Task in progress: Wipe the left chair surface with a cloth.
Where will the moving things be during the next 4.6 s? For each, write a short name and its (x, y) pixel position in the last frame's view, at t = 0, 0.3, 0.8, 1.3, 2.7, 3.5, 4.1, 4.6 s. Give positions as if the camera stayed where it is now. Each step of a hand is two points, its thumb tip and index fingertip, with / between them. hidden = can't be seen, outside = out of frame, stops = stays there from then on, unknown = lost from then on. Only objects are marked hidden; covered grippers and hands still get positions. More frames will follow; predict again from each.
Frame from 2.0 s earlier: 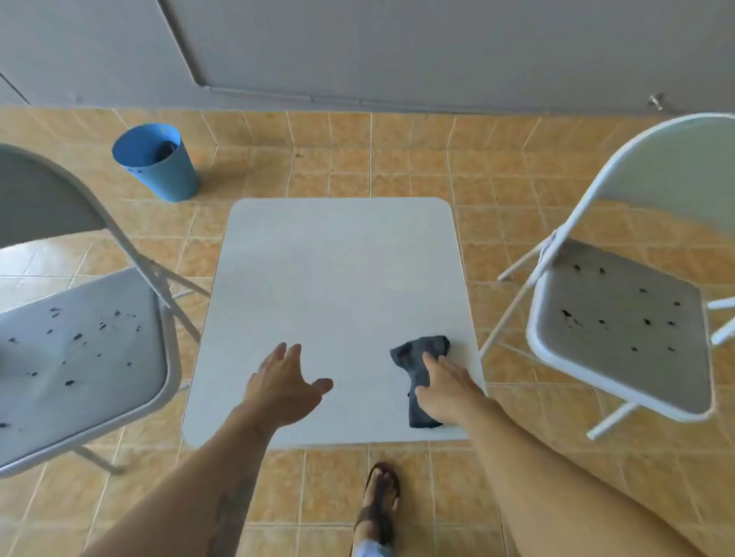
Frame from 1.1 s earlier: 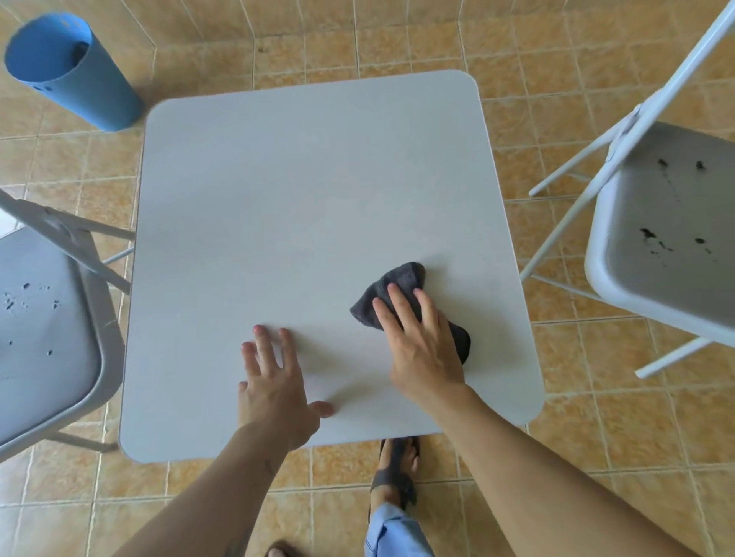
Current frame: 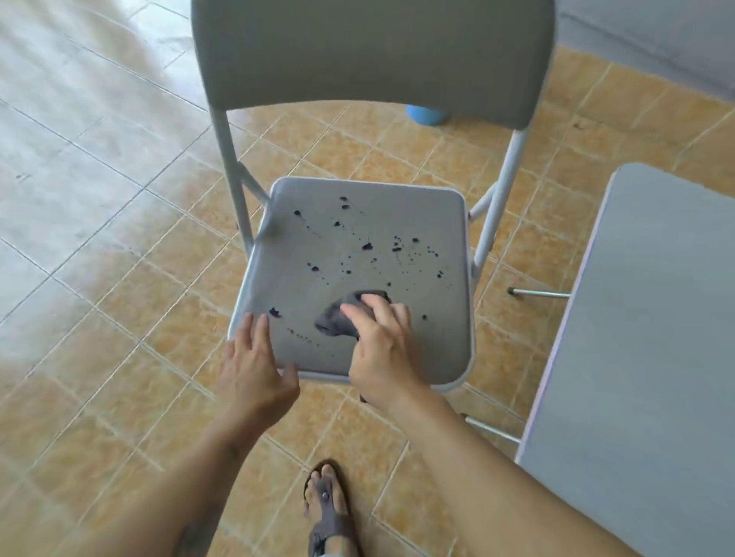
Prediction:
dark gray cloth: (350, 315) (325, 329) (373, 310) (329, 283) (414, 236) (342, 261) (356, 185) (327, 183)
left hand: (295, 366)/(263, 318) (287, 357)/(236, 314) (286, 352)/(233, 309) (281, 357)/(231, 312) (290, 309)/(269, 281) (283, 287)/(268, 272) (282, 292)/(260, 263) (281, 291)/(259, 262)
right hand: (369, 342)/(348, 306) (348, 376)/(330, 331) (372, 340)/(363, 312) (347, 302)/(329, 275) (425, 258)/(413, 234) (358, 272)/(340, 260) (371, 195)/(358, 171) (347, 193)/(327, 173)

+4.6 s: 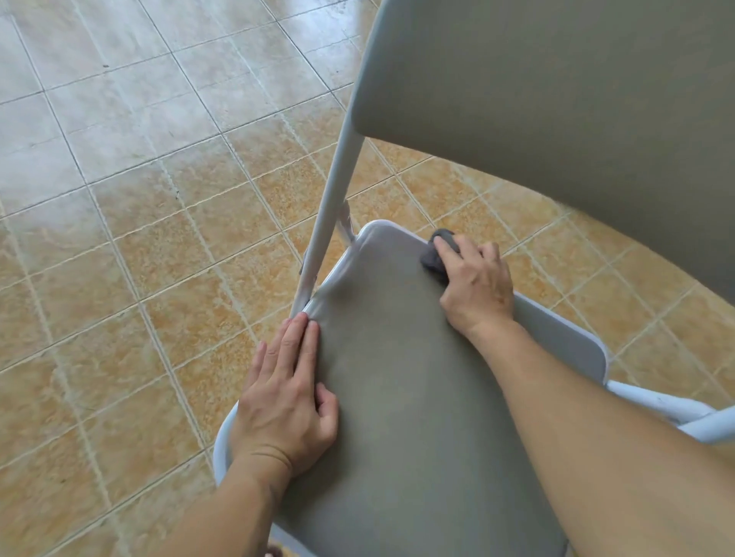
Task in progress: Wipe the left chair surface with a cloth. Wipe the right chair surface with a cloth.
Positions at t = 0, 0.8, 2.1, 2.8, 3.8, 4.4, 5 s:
dark gray cloth: (439, 254) (512, 529) hidden outside outside outside outside
left hand: (321, 391)/(309, 328) (322, 404)/(319, 372) unknown
right hand: (460, 280)/(444, 240) outside/(527, 496) unknown

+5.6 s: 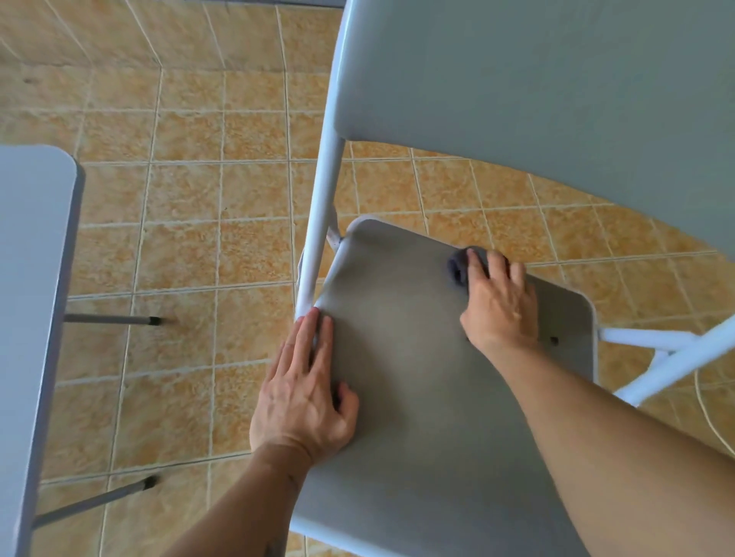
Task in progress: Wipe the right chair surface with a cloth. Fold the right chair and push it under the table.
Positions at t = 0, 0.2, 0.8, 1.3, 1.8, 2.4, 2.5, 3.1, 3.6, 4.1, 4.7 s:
dark gray cloth: (467, 266) (405, 266) (501, 275) (545, 313) (406, 344) (355, 437) (359, 437) (523, 502) outside outside outside
left hand: (344, 388)/(323, 323) (341, 388)/(322, 322) (338, 385)/(318, 320) (345, 385)/(327, 317) (345, 385)/(329, 317) (316, 429)/(313, 376) (316, 436)/(315, 381) (308, 440)/(317, 381) outside outside outside
right hand: (474, 304)/(477, 251) (413, 294)/(408, 256) (508, 313)/(513, 266) (543, 359)/(554, 311) (416, 400)/(415, 349) (374, 516)/(367, 443) (374, 519)/(365, 449) (539, 556)/(531, 488) outside outside outside

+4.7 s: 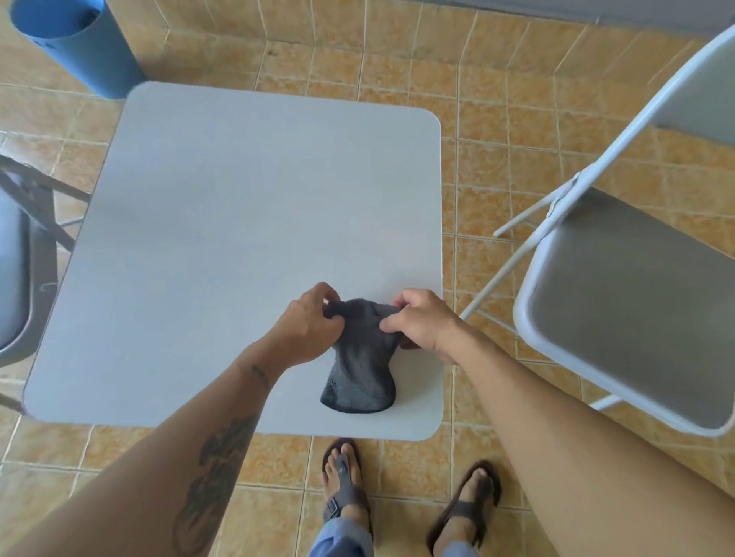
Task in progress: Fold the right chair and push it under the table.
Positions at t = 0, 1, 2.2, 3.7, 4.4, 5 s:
dark gray cloth: (361, 354) (369, 337) stops
white-framed folding chair: (637, 299) (637, 299) (637, 299) (615, 241) (585, 220) (492, 228)
left hand: (334, 318)/(339, 310) (724, 221)/outside outside outside outside outside
right hand: (384, 326)/(389, 318) outside outside outside outside outside

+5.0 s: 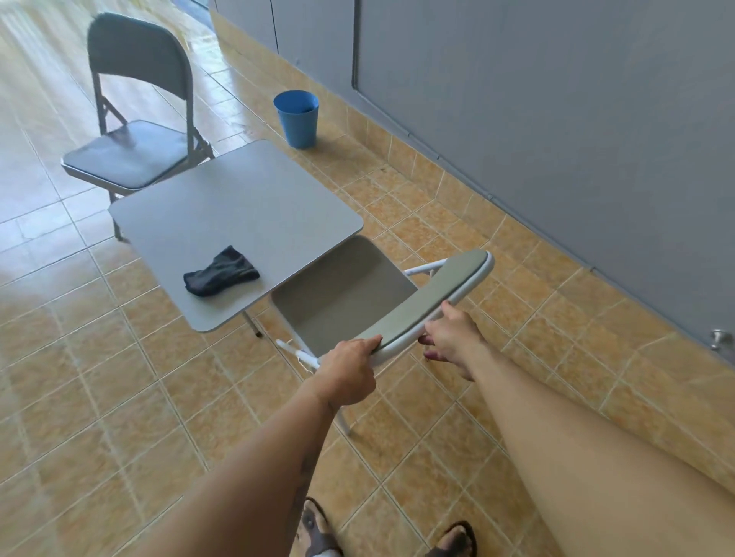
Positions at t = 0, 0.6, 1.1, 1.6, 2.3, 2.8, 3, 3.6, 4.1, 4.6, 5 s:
left hand: (363, 365)/(382, 342) (345, 338)/(356, 317) (307, 302)/(315, 287) (21, 215)/(50, 197) outside outside outside outside (98, 7)/(119, 3) (113, 25)/(118, 20) (101, 23)/(109, 21)
right hand: (429, 325)/(436, 298) (410, 300)/(418, 273) (390, 250)/(392, 228) (110, 177)/(121, 149) outside outside outside outside (116, 10)/(143, 24) (133, 13)/(154, 38) (129, 11)/(156, 24)

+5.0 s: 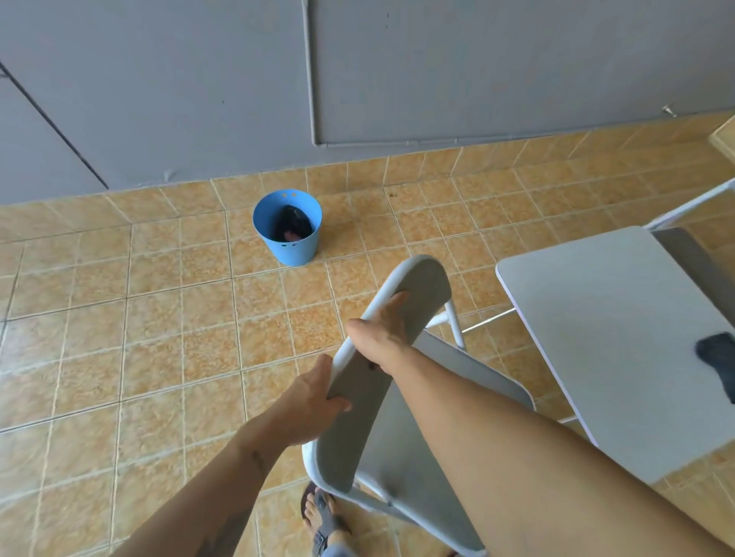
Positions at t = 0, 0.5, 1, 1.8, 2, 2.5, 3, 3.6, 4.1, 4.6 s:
gray folding chair: (408, 431) (428, 364) (463, 378) (502, 391) (501, 380) (517, 364) (531, 356) (529, 355) (538, 360) (613, 430)
left hand: (347, 398)/(335, 380) (276, 320)/(284, 316) (389, 344)/(366, 317) (425, 398)/(457, 374) (426, 376)/(447, 358) (475, 351)/(491, 337) (481, 315)/(512, 305) (473, 302)/(494, 313) (475, 304)/(495, 315) (667, 363)/(682, 373)
right hand: (353, 324)/(406, 289) (325, 387)/(361, 314) (394, 435)/(409, 373) (461, 494)/(473, 451) (458, 470)/(469, 451) (510, 432)/(516, 398) (513, 388)/(537, 361) (521, 401)/(526, 371) (524, 404)/(534, 373) (726, 498)/outside

